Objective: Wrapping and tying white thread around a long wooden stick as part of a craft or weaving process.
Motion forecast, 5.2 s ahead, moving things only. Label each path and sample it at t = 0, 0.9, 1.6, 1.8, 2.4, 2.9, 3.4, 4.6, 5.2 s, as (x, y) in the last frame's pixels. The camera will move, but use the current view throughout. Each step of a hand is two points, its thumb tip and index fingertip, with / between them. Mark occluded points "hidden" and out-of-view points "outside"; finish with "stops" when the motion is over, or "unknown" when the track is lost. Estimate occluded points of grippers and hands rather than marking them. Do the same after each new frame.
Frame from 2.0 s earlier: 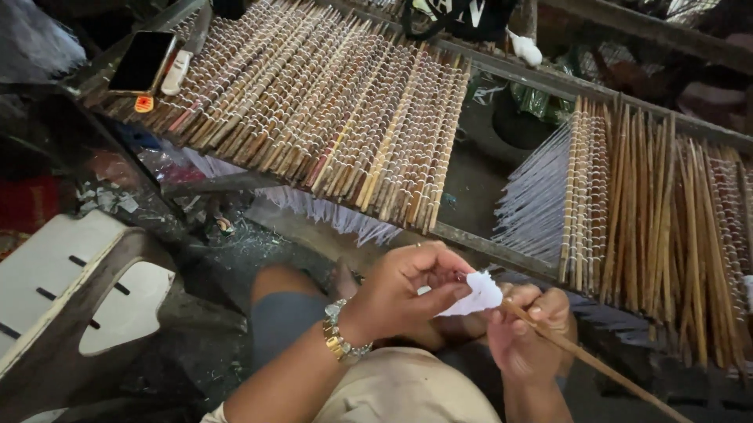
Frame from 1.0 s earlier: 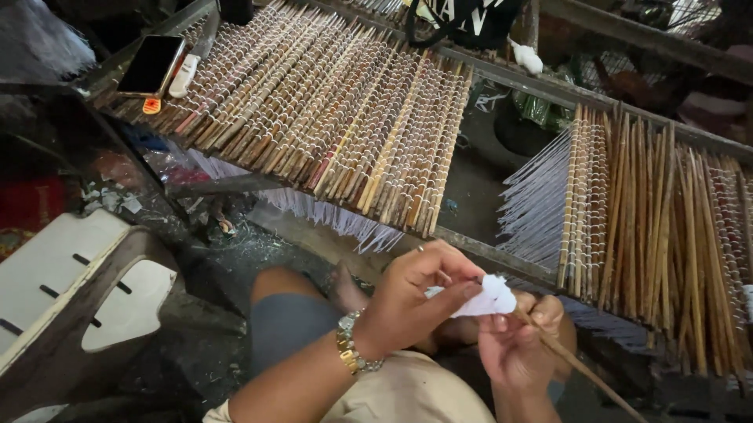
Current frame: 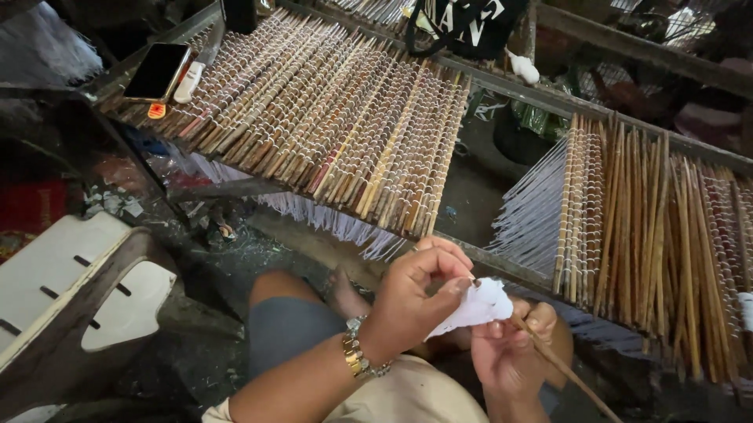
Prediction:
long wooden stick: (562, 367) (491, 286) (321, 189) (371, 202) (501, 306) (447, 272) (426, 259) (455, 266) (449, 258)
bundle of white threads: (479, 305) (407, 285) (459, 307) (461, 305) (467, 327) (482, 308) (484, 309) (478, 325) (491, 311)
left hand: (464, 281)/(463, 286) (373, 235)/(368, 217) (465, 317)/(451, 313) (438, 278)/(453, 276) (417, 264)/(436, 265) (476, 300)/(483, 295) (478, 304)/(481, 299) (462, 281)/(455, 300) (481, 306)/(478, 293)
right hand: (519, 335)/(529, 329) (585, 332)/(582, 336) (489, 320)/(486, 307) (513, 320)/(506, 304) (489, 316)/(488, 289) (525, 293)/(497, 286) (518, 293)/(493, 285) (503, 298)/(500, 293) (501, 291)/(501, 289)

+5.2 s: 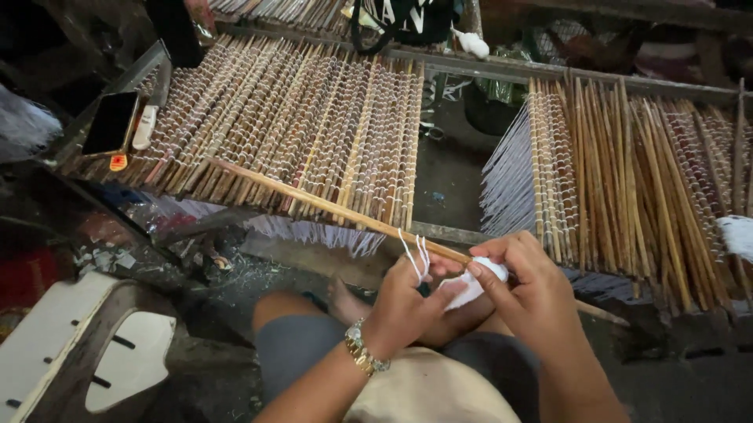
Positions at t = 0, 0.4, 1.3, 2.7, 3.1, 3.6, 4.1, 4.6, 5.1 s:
long wooden stick: (421, 243) (423, 240) (433, 248) (459, 247) (477, 223) (463, 213) (423, 232) (412, 230) (427, 228)
bundle of white threads: (471, 286) (464, 283) (467, 300) (481, 293) (509, 275) (500, 284) (467, 274) (469, 273) (476, 274)
left hand: (460, 283)/(457, 271) (446, 265)/(463, 265) (441, 274)/(439, 256) (305, 219)/(317, 226) (321, 221)/(332, 236) (399, 277)/(398, 282) (457, 257)/(459, 257) (454, 262)/(466, 266) (476, 283)/(443, 279)
right hand: (476, 265)/(476, 262) (478, 264)/(473, 257) (490, 270)/(490, 263) (513, 271)/(516, 259) (545, 246)/(549, 230) (539, 236)/(534, 227) (492, 254)/(482, 251) (481, 260)/(477, 251) (495, 258)/(490, 250)

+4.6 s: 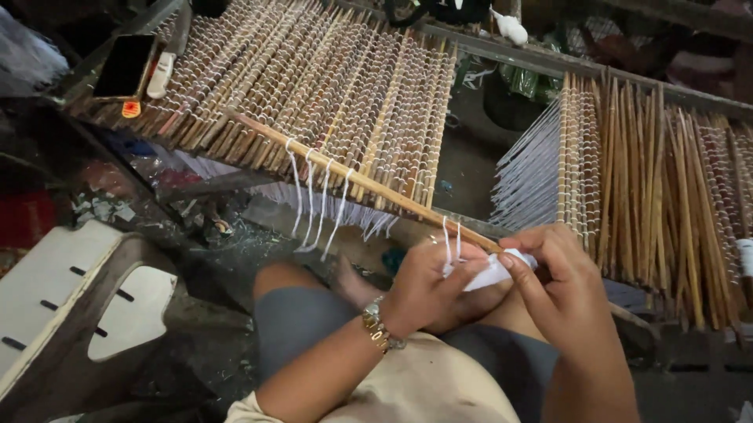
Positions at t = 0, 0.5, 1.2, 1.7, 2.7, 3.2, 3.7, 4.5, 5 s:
long wooden stick: (438, 220) (453, 220) (452, 228) (443, 222) (453, 233) (444, 230) (475, 216) (414, 211) (397, 192)
bundle of white threads: (494, 271) (501, 272) (497, 280) (479, 286) (478, 291) (472, 290) (494, 270) (465, 282) (483, 282)
left hand: (481, 259)/(490, 263) (498, 282)/(462, 273) (500, 291)/(485, 245) (442, 238)/(457, 244) (428, 235)/(430, 236) (409, 221)/(413, 243) (374, 208)/(387, 231) (429, 216)/(444, 211) (437, 234)/(456, 240)
right hand: (509, 259)/(505, 250) (523, 259)/(518, 250) (523, 266)/(521, 258) (506, 267)/(513, 259) (525, 270)/(514, 260) (499, 263)/(495, 252) (524, 244)/(523, 233) (528, 263)/(518, 245) (518, 258)/(524, 261)

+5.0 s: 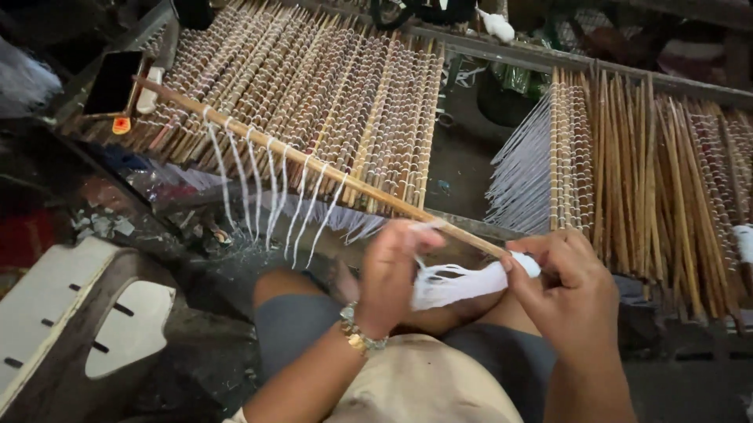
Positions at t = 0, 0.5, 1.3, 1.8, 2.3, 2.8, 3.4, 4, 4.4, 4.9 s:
long wooden stick: (382, 197) (372, 201) (373, 197) (380, 204) (383, 197) (379, 203) (402, 205) (447, 158) (379, 214) (339, 200)
bundle of white threads: (473, 283) (471, 282) (467, 286) (473, 279) (472, 287) (476, 290) (475, 281) (535, 276) (477, 275) (467, 289)
left hand: (424, 238)/(444, 242) (452, 252)/(467, 262) (439, 242)/(451, 248) (426, 244)/(428, 241) (416, 229)/(425, 249) (412, 231)/(424, 244) (350, 205)/(357, 219) (357, 262)/(363, 272) (454, 244)/(471, 269) (430, 246)/(453, 250)
right hand: (506, 258)/(513, 260) (502, 259)/(501, 265) (500, 259)/(495, 251) (531, 272)/(502, 248) (511, 261)/(502, 246) (499, 265)/(500, 250) (506, 253)/(510, 240) (576, 224)/(580, 214) (514, 269)/(501, 252) (502, 261)/(508, 248)

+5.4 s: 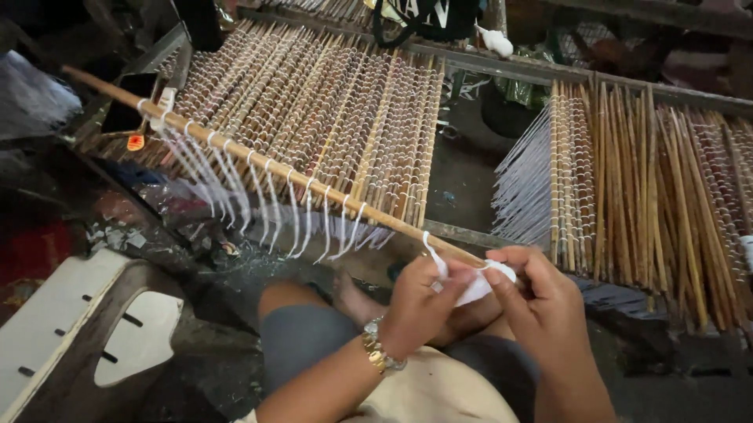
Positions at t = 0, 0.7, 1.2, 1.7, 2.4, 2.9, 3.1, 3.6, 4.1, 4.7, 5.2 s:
long wooden stick: (324, 190) (329, 192) (349, 196) (345, 194) (341, 195) (337, 193) (337, 193) (384, 152) (329, 175) (313, 183) (306, 165)
bundle of white threads: (479, 286) (479, 291) (474, 296) (472, 295) (477, 296) (470, 291) (473, 273) (495, 273) (470, 269) (472, 280) (478, 282)
left hand: (469, 271)/(474, 276) (458, 273)/(460, 278) (441, 265)/(445, 260) (439, 256)/(436, 260) (437, 254)/(430, 265) (381, 228)/(388, 253) (397, 229)/(399, 255) (365, 264)/(371, 287) (469, 267)/(470, 255) (452, 255)/(458, 263) (469, 263)/(462, 281)
right hand: (498, 272)/(494, 261) (510, 270)/(491, 262) (503, 271)/(515, 273) (511, 270)/(521, 271) (509, 270)/(521, 272) (494, 266)/(503, 267) (496, 260)/(508, 257) (539, 214)/(553, 215) (512, 250)/(504, 241) (512, 264)/(502, 253) (493, 266)/(495, 254)

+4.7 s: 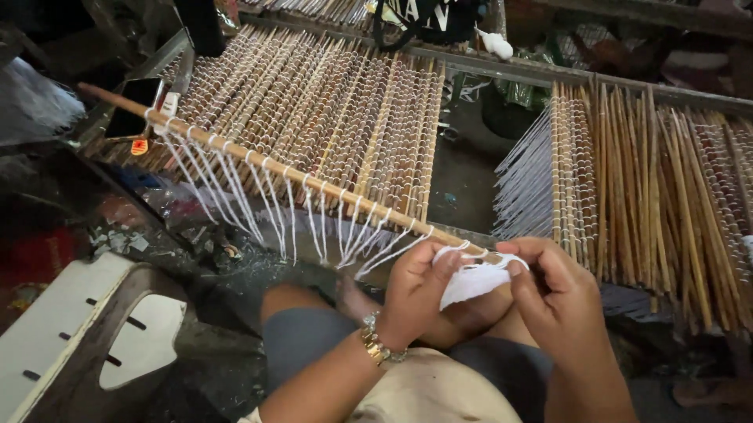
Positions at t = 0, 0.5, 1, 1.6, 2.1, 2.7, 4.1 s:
long wooden stick: (318, 184) (310, 167) (311, 182) (265, 213) (269, 218) (297, 183) (338, 158)
bundle of white threads: (476, 280) (483, 282) (479, 292) (560, 299) outside (736, 261) (736, 261)
left hand: (456, 255)/(462, 263) (473, 264)/(466, 281) (463, 261)/(469, 270) (369, 238)/(386, 236) (360, 245)/(377, 244) (490, 270)/(500, 276) (455, 255)/(457, 276)
right hand: (516, 264)/(506, 254) (497, 266)/(498, 255) (487, 267)/(506, 246) (697, 314)/(680, 287) outside (532, 285)/(513, 270) (529, 278)/(531, 266)

